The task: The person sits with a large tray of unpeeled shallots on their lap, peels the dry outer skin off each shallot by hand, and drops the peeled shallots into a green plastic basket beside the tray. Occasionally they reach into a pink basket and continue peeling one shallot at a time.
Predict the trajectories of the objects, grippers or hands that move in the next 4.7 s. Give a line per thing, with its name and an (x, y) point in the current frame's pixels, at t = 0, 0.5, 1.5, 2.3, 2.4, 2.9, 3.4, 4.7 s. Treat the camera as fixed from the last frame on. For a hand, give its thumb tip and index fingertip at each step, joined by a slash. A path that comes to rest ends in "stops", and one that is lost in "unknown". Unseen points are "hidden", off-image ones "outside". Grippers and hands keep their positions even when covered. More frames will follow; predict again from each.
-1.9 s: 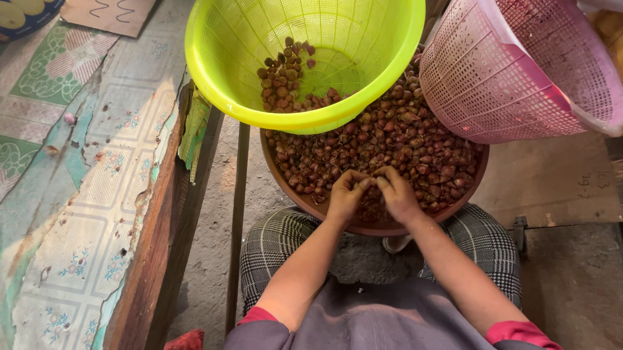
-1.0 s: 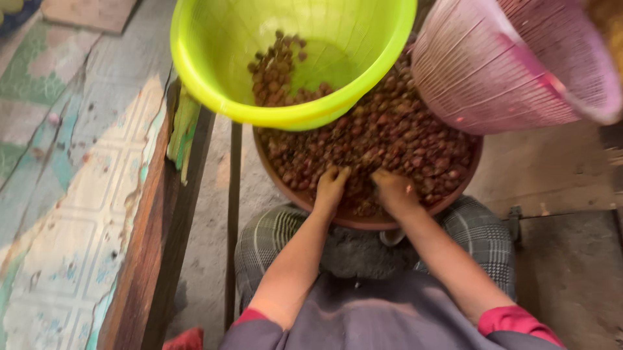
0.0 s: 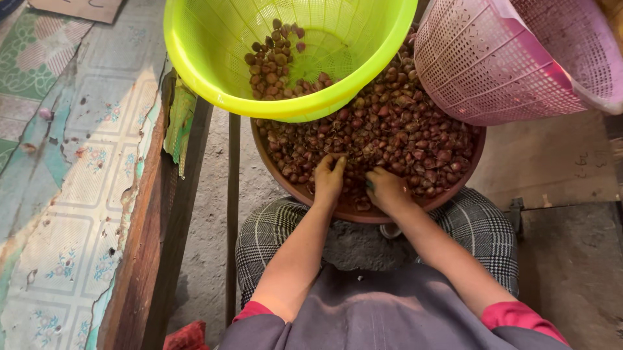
small knife with teal handle: (371, 181) (366, 181) (383, 172) (384, 169) (387, 169) (395, 167) (383, 172) (410, 146)
small red shallot: hidden (337, 172) (365, 166) (373, 164) (374, 164) (374, 168) (370, 168) hidden
left hand: (343, 160)/(346, 159) (337, 170)/(337, 167) (359, 166)/(362, 164) (371, 166)/(369, 159) (370, 168)/(367, 161) (371, 169)/(369, 166) (367, 167)/(364, 165) (365, 159)/(370, 170)
right hand: (368, 191)/(366, 175) (356, 184)/(360, 175) (368, 172)/(372, 169) (385, 170)/(380, 161) (390, 164)/(385, 158) (383, 166)/(384, 162) (381, 175)/(378, 162) (408, 146)/(405, 131)

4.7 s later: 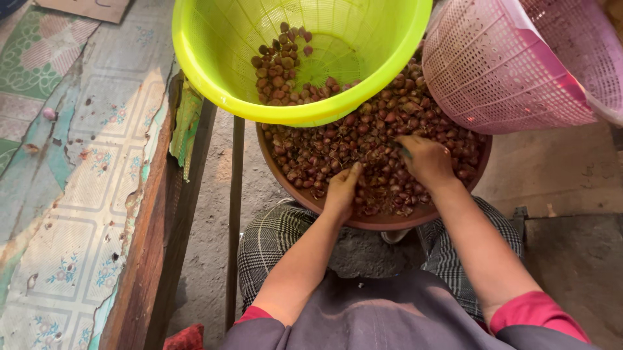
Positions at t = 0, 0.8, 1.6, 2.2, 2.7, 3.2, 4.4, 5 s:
small knife with teal handle: (404, 152) (379, 174) (388, 175) (377, 174) (378, 175) (378, 176) (382, 173) (386, 187)
small red shallot: hidden hidden (353, 164) (367, 169) (365, 169) (365, 169) (370, 167) (366, 164)
left hand: (358, 163)/(363, 175) (370, 178)/(366, 172) (354, 166)/(354, 162) (363, 172)/(361, 167) (363, 172)/(361, 168) (362, 170)/(364, 163) (365, 172)/(366, 163) (363, 171)/(361, 160)
right hand: (401, 152)/(399, 136) (380, 177)/(377, 162) (372, 177)/(375, 175) (377, 176)/(373, 167) (376, 177)/(370, 166) (380, 173)/(372, 166) stops

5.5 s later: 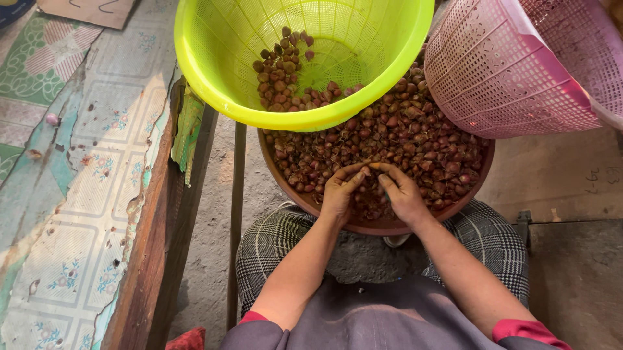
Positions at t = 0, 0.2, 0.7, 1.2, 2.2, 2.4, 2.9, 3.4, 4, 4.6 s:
small knife with teal handle: (382, 181) (383, 181) (382, 181) (381, 180) (394, 178) (402, 171) (391, 178) (405, 171) (398, 178) (391, 182)
left hand: (361, 173)/(362, 164) (360, 172)/(364, 163) (365, 176)/(367, 167) (365, 176)/(364, 164) (367, 178)/(373, 182) (369, 178)/(374, 177) (362, 175)/(363, 178) (357, 106)/(360, 113) (365, 138)/(371, 129) (342, 196)/(348, 187)
right hand: (382, 176)/(373, 165) (380, 182)/(375, 162) (381, 183)/(376, 168) (380, 178)/(376, 164) (376, 178)/(384, 154) (381, 171)/(385, 157) (377, 179)/(377, 159) (387, 169)/(402, 152) (383, 181)/(395, 160) (378, 186)/(388, 166)

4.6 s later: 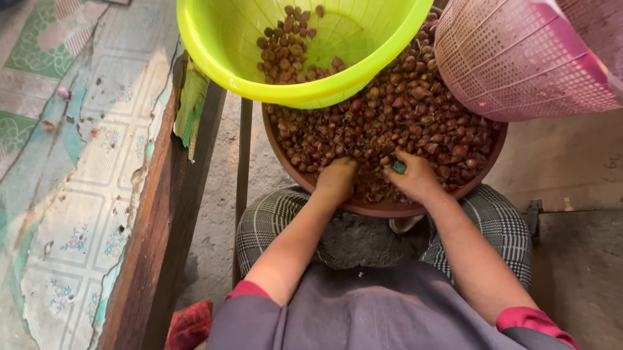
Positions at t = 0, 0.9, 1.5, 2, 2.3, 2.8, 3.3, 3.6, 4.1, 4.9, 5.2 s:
small knife with teal handle: (398, 166) (377, 168) (393, 167) (396, 165) (417, 164) (410, 161) (403, 157) (403, 160) (395, 179) (395, 172) (384, 164)
small red shallot: hidden hidden hidden hidden hidden hidden hidden hidden (355, 156) (377, 158) (373, 162)
left hand: (348, 180)/(354, 171) (363, 164)/(362, 163) (333, 157)/(342, 152) (339, 174)/(347, 162) (360, 182)/(374, 174) (360, 176)/(362, 166) (382, 166)/(381, 161) (364, 157)/(367, 161) (354, 152)/(358, 154) (374, 161)/(374, 157) (371, 163)/(369, 161)
right hand: (384, 170)/(396, 150) (376, 171)/(374, 157) (375, 167)/(384, 142) (389, 173)/(393, 158) (412, 171)/(413, 159) (403, 188)/(395, 182) (390, 161)/(391, 150) (388, 165)/(391, 152) (401, 186)/(397, 175) (392, 161)/(388, 148) (382, 168)/(381, 155)

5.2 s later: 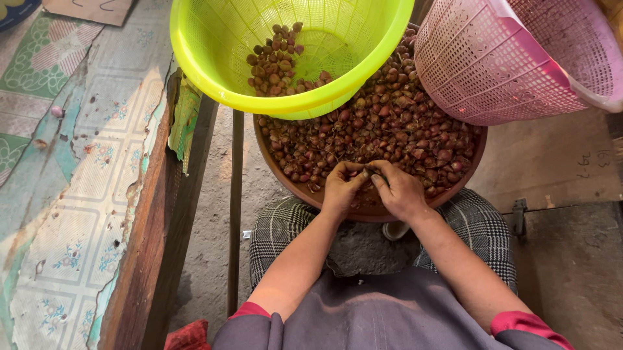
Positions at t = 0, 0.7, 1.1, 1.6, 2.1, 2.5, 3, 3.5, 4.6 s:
small knife with teal handle: (376, 173) (383, 177) (392, 174) (411, 167) (388, 178) (385, 183) (395, 170) (392, 179) (378, 171)
right hand: (374, 177)/(373, 164) (367, 175)/(371, 172) (376, 176)/(376, 166) (393, 170)/(399, 158) (383, 171)/(377, 164) (381, 170)/(373, 161) (379, 171)/(386, 151) (388, 188)/(392, 175) (376, 174)/(376, 163)

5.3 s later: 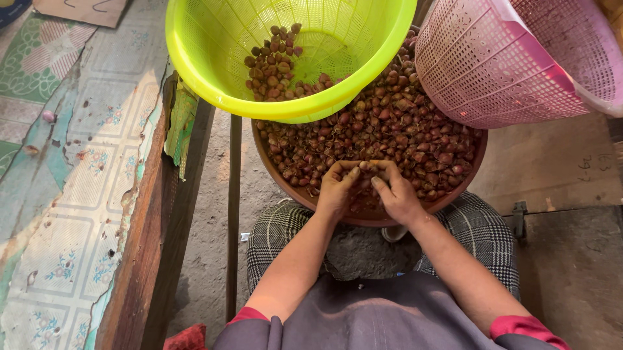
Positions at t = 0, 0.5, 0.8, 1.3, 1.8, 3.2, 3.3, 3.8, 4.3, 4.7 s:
small knife with teal handle: (379, 174) (376, 181) (378, 182) (379, 176) (385, 186) (386, 178) (380, 176) (376, 174) (379, 175) (391, 175)

